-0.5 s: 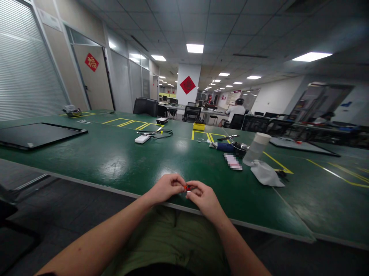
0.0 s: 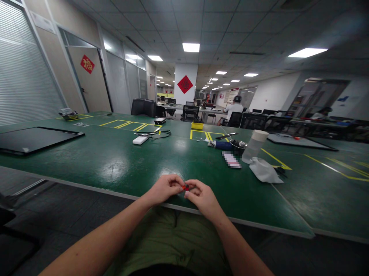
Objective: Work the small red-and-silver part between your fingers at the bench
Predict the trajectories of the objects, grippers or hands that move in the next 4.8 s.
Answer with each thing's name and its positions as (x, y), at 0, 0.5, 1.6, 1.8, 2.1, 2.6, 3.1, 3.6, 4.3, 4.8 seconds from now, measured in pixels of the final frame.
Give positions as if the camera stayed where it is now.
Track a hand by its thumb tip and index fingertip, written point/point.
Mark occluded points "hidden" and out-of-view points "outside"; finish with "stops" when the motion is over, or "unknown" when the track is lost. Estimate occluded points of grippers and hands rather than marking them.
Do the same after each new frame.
left hand: (184, 189)/(185, 187) (183, 189)/(183, 187) (184, 190)/(185, 185) (184, 190)/(185, 184) (184, 190)/(184, 182) (182, 191)/(185, 186) (181, 188)/(185, 187) (184, 190)/(185, 187) (185, 192)/(184, 190) (186, 198)/(186, 189)

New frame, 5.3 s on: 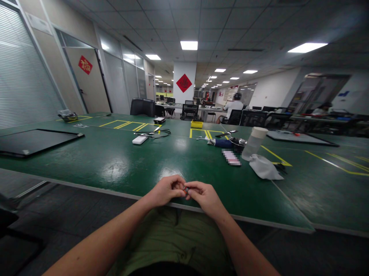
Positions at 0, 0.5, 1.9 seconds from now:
left hand: (186, 195)/(186, 188) (184, 191)/(187, 187) (180, 186)/(188, 181)

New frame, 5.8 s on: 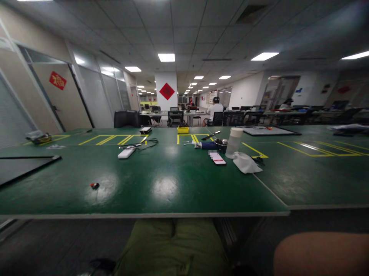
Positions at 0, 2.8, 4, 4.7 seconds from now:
small red-and-silver part: (95, 186) (95, 186) hidden (177, 176)

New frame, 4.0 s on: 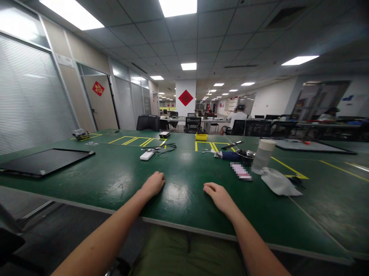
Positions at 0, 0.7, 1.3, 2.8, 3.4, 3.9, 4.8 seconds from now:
left hand: (164, 181)/(164, 181) (198, 185)/(199, 183) (196, 180)/(197, 178) (196, 178)/(197, 177) stops
right hand: (205, 186)/(202, 184) (200, 185)/(197, 185) (201, 180)/(199, 178) (199, 178)/(198, 176) (199, 177)/(199, 176) (199, 177)/(199, 176) (202, 172)/(200, 176)

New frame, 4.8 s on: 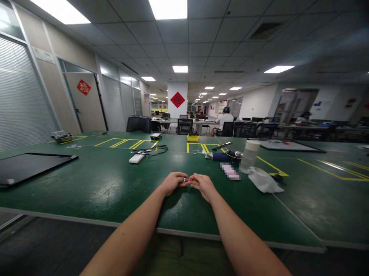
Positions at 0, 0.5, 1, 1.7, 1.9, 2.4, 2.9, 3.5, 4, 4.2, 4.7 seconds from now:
left hand: (185, 181)/(188, 177) (185, 180)/(188, 176) (186, 180)/(188, 176) (186, 178)/(189, 176) (185, 174)/(188, 176) (183, 172)/(188, 176) (186, 179)/(188, 176) (187, 182)/(190, 178) (185, 172)/(189, 177) stops
right hand: (194, 174)/(191, 178) (193, 174)/(191, 178) (191, 181)/(190, 179) (193, 174)/(191, 178) (196, 172)/(192, 178) (195, 172)/(191, 178) (191, 179)/(190, 179) (190, 181)/(191, 180) (195, 172)/(191, 178) stops

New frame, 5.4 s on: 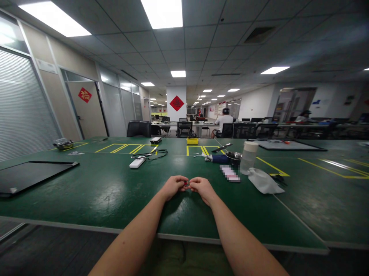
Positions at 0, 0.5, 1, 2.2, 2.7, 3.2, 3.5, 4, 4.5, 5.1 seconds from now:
left hand: (186, 184)/(189, 181) (186, 183)/(188, 180) (184, 176)/(188, 180) (185, 186)/(189, 182) (184, 186)/(188, 181) (184, 183)/(188, 180) (184, 184)/(188, 180) stops
right hand: (189, 185)/(189, 183) (195, 174)/(191, 181) (197, 172)/(191, 181) (190, 185)/(189, 183) (191, 179)/(190, 182) (195, 173)/(191, 182) (195, 173)/(191, 182) (195, 174)/(191, 181) (190, 185)/(189, 183) (189, 185)/(189, 184)

